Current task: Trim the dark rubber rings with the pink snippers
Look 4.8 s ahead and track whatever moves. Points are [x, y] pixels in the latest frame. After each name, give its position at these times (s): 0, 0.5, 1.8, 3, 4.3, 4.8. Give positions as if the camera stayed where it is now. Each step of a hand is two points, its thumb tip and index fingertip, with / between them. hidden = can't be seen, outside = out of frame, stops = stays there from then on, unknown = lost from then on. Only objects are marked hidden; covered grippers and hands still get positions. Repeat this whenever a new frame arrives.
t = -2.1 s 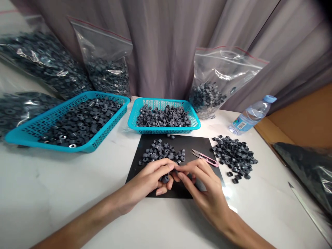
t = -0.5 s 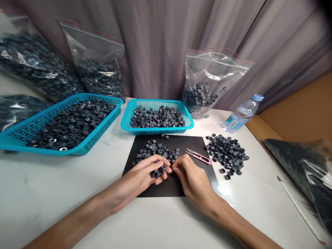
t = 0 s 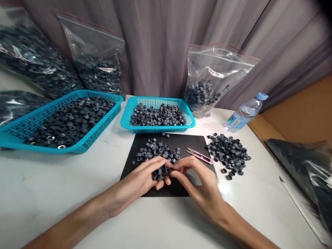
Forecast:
handful of dark rubber rings: [161, 173] [160, 174] [160, 172] [157, 168] [161, 176] [162, 180]
dark rubber ring: hidden hidden hidden [174, 163] [178, 167] [166, 175]
left hand: [165, 159]/[174, 168] [167, 162]/[172, 169] [169, 164]/[172, 169] [160, 154]/[170, 162] [163, 164]/[175, 171] [167, 161]/[174, 176]
right hand: [178, 173]/[176, 170] [176, 170]/[174, 166] [183, 163]/[175, 161] [182, 163]/[181, 165] [182, 173]/[178, 167] [176, 174]/[171, 176]

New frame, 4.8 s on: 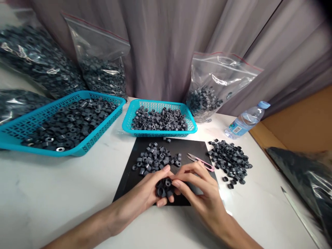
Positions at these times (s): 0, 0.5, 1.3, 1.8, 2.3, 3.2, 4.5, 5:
left hand: [170, 168]/[177, 184] [170, 168]/[175, 179] [166, 162]/[172, 174] [165, 166]/[169, 167] [167, 167]/[172, 172] [166, 167]/[170, 168] [166, 169]/[171, 171] [167, 168]/[175, 177]
right hand: [179, 182]/[174, 184] [181, 172]/[177, 162] [185, 168]/[180, 165] [177, 185]/[169, 177] [182, 179]/[177, 176] [176, 183]/[171, 176] [176, 185]/[166, 173] [179, 188]/[176, 184]

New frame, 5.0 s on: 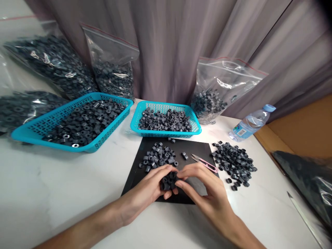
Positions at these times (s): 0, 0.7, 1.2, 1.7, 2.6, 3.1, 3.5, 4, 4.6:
left hand: [172, 166]/[180, 175] [173, 167]/[181, 175] [172, 166]/[181, 178] [172, 167]/[179, 171] [173, 166]/[177, 172] [171, 168]/[175, 170] [171, 164]/[176, 177] [171, 171]/[176, 173] [173, 162]/[167, 184]
right hand: [183, 184]/[181, 181] [191, 172]/[182, 163] [187, 160]/[183, 153] [184, 175]/[174, 170] [183, 184]/[176, 177] [176, 190]/[170, 176] [169, 204]/[168, 189] [167, 197]/[163, 194] [165, 197]/[171, 174]

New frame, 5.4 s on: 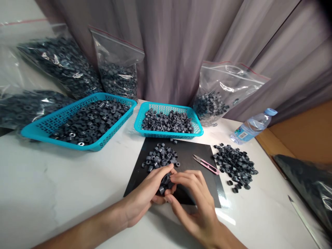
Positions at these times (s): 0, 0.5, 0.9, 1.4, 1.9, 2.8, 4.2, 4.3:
handful of dark rubber rings: [166, 183] [167, 183] [168, 182] [167, 181] [169, 174] hidden [203, 156] [202, 156]
left hand: [175, 165]/[174, 175] [175, 163]/[176, 179] [170, 158]/[178, 182] [168, 155]/[178, 182] [184, 161]/[173, 175] [245, 62]/[241, 59] [198, 130]/[210, 152] [197, 129]/[209, 151]
right hand: [173, 196]/[174, 182] [179, 189]/[179, 176] [178, 191]/[177, 179] [189, 179]/[185, 171] [194, 164]/[190, 160] [189, 159]/[184, 159] [206, 165]/[211, 157] [207, 166]/[211, 159]

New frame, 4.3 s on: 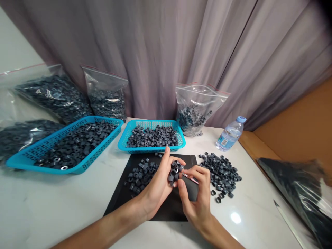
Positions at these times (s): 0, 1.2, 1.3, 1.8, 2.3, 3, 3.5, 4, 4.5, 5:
left hand: [168, 147]/[183, 166] [172, 153]/[185, 175] [172, 154]/[185, 177] [172, 153]/[185, 170] [178, 160]/[181, 173] [176, 165]/[182, 169] [178, 164]/[179, 171] [206, 77]/[201, 83] [206, 93]/[205, 91] [205, 94]/[202, 94]
right hand: [184, 182]/[185, 174] [197, 167]/[192, 163] [197, 167]/[192, 163] [188, 173]/[182, 171] [172, 194]/[176, 169] [175, 188]/[176, 166] [186, 176]/[186, 161] [189, 164]/[189, 155] [189, 163]/[186, 155] [188, 164]/[184, 158]

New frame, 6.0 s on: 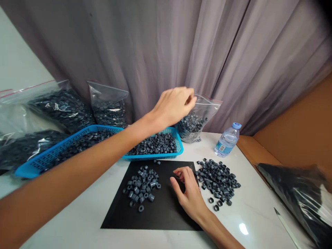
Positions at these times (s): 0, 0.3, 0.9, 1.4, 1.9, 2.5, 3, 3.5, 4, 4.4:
dark rubber ring: hidden hidden hidden [159, 191] [158, 188] [153, 186] [154, 188] [153, 191] [151, 189] [154, 188]
left hand: [194, 102]/[191, 106] [150, 176]/[155, 174] [148, 184]/[153, 183] [156, 195]/[161, 187] [155, 188]/[158, 183] [151, 183]/[159, 183] [154, 190]/[158, 183] [151, 194]/[156, 188] [148, 193]/[154, 187] [153, 192]/[156, 187]
right hand: [175, 180]/[175, 176] [165, 195]/[158, 180] [161, 192]/[157, 191] [163, 193]/[161, 192] [164, 194]/[163, 191] [171, 188]/[167, 185] [167, 190]/[165, 186] [170, 188]/[165, 182] [170, 189]/[168, 190] [170, 188]/[171, 192]

